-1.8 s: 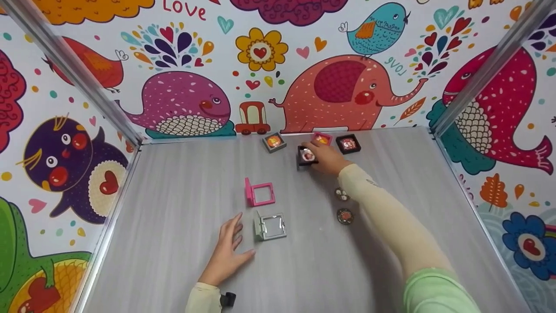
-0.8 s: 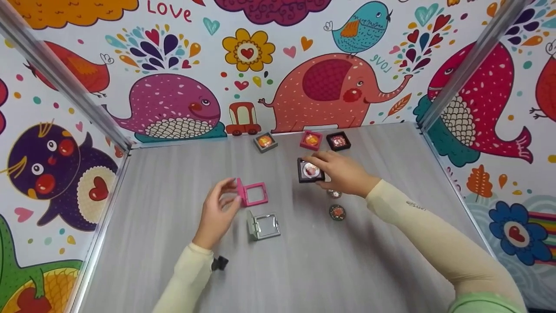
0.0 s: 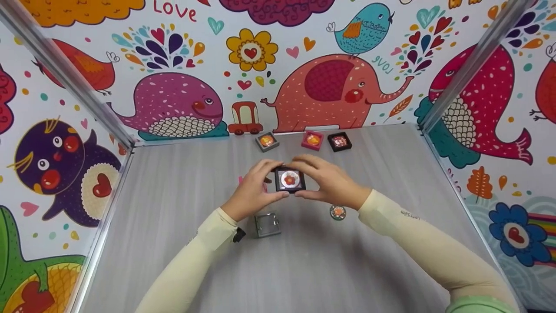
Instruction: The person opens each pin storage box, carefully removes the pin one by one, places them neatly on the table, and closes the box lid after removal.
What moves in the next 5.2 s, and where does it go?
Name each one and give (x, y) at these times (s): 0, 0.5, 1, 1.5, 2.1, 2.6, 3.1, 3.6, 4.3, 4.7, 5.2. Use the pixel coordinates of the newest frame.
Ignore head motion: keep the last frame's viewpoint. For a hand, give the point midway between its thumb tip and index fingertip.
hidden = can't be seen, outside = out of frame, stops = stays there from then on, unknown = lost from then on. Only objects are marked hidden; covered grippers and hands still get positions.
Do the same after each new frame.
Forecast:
left hand: (287, 182) (287, 175) (297, 182) (299, 185) (301, 189) (300, 188) (299, 186) (294, 175) (283, 170) (283, 176) (286, 177)
right hand: (291, 183) (297, 167) (293, 173) (291, 175) (294, 178) (292, 179) (294, 176) (296, 175) (303, 169) (293, 179) (291, 183)

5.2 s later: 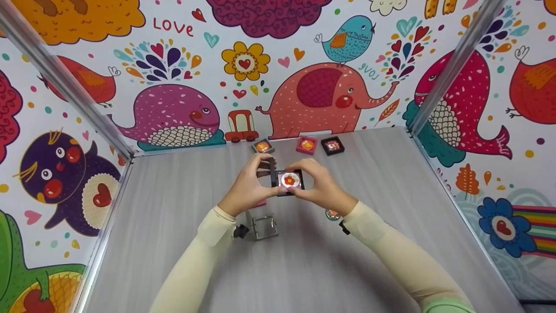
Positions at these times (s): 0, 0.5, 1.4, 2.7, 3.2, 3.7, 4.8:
black pin box: (288, 181) (261, 172) (217, 192) (224, 209) stops
white pin with red flower: (290, 181) (305, 168) (330, 158) (346, 188) stops
left hand: (281, 177) (252, 170) (209, 193) (217, 210) (214, 207) (200, 215) (184, 229)
right hand: (286, 183) (300, 171) (327, 161) (344, 191) (343, 192) (343, 156) (334, 151)

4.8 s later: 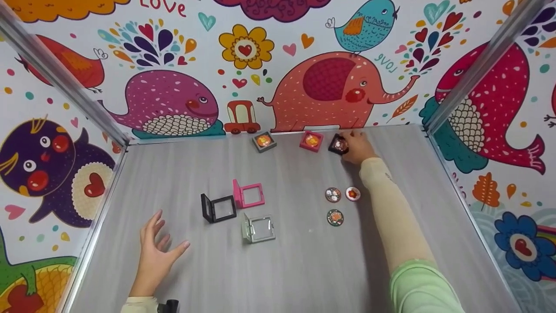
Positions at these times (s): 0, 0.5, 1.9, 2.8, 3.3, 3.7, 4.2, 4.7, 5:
black pin box: (340, 145) (343, 158) (285, 206) (280, 212) (278, 214) (279, 215) (284, 206) (284, 210) (282, 216)
red cartoon pin: (341, 145) (345, 158) (285, 203) (278, 210) (278, 211) (279, 213) (284, 202) (285, 207) (282, 212)
left hand: (174, 230) (186, 229) (282, 206) (294, 211) (293, 211) (294, 213) (288, 205) (293, 209) (296, 215)
right hand: (340, 149) (344, 162) (295, 193) (289, 205) (288, 205) (289, 206) (295, 199) (292, 203) (291, 208)

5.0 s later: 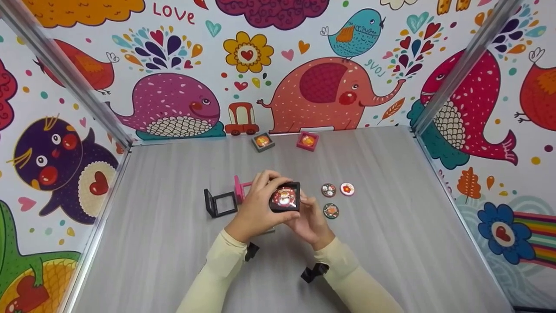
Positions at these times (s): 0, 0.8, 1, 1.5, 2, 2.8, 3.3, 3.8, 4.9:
black pin box: (285, 197) (286, 200) (285, 198) (283, 198) (283, 199) (258, 207) (210, 229) (220, 233) (214, 213)
red cartoon pin: (284, 197) (286, 199) (285, 197) (285, 197) (291, 196) (284, 195) (333, 176) (348, 196) (345, 208)
left hand: (296, 202) (299, 205) (299, 203) (294, 196) (276, 192) (263, 197) (204, 229) (211, 237) (205, 241)
right hand: (291, 196) (293, 199) (293, 197) (291, 199) (294, 198) (282, 198) (329, 182) (343, 200) (332, 181)

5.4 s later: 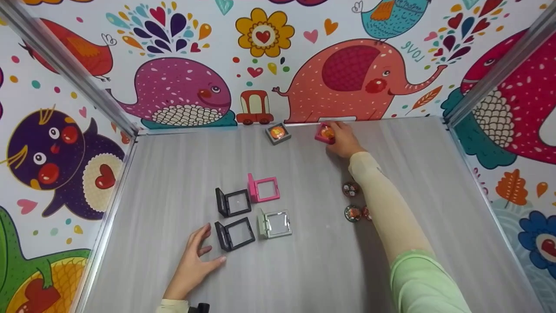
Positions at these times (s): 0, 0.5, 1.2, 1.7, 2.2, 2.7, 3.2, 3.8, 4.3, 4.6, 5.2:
pink pin box: (326, 133) (324, 144) (320, 189) (317, 206) (322, 201) (319, 207) (323, 212) (320, 209) (321, 204) (319, 201) (321, 197)
orange pin with yellow figure: (327, 133) (324, 144) (321, 189) (317, 208) (324, 204) (319, 213) (323, 220) (321, 217) (328, 214) (326, 211) (332, 209)
left hand: (217, 244) (217, 244) (260, 204) (313, 208) (318, 205) (331, 211) (336, 218) (334, 215) (320, 199) (312, 195) (313, 191)
right hand: (325, 138) (324, 147) (321, 194) (319, 205) (328, 193) (324, 200) (326, 204) (323, 203) (329, 200) (332, 196) (323, 203)

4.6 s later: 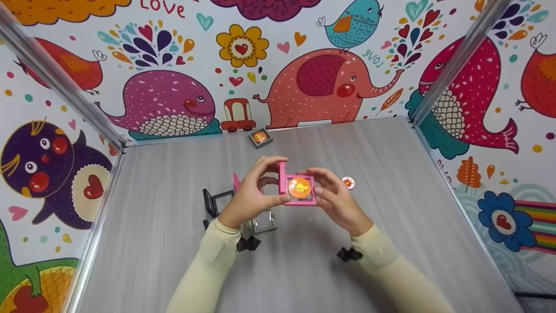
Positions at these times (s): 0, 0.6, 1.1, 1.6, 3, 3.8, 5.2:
pink pin box: (297, 187) (301, 186) (290, 182) (284, 185) (284, 171) stops
orange pin with yellow figure: (300, 187) (304, 185) (337, 160) (370, 166) (369, 182) (370, 181) (375, 182)
gray box with orange pin: (260, 137) (260, 137) (260, 137) (260, 137) hidden (279, 132) (322, 181)
left hand: (289, 181) (291, 178) (280, 179) (273, 181) (270, 141) (277, 138) (331, 192)
right hand: (309, 183) (301, 189) (331, 165) (363, 171) (361, 180) (367, 167) (323, 177)

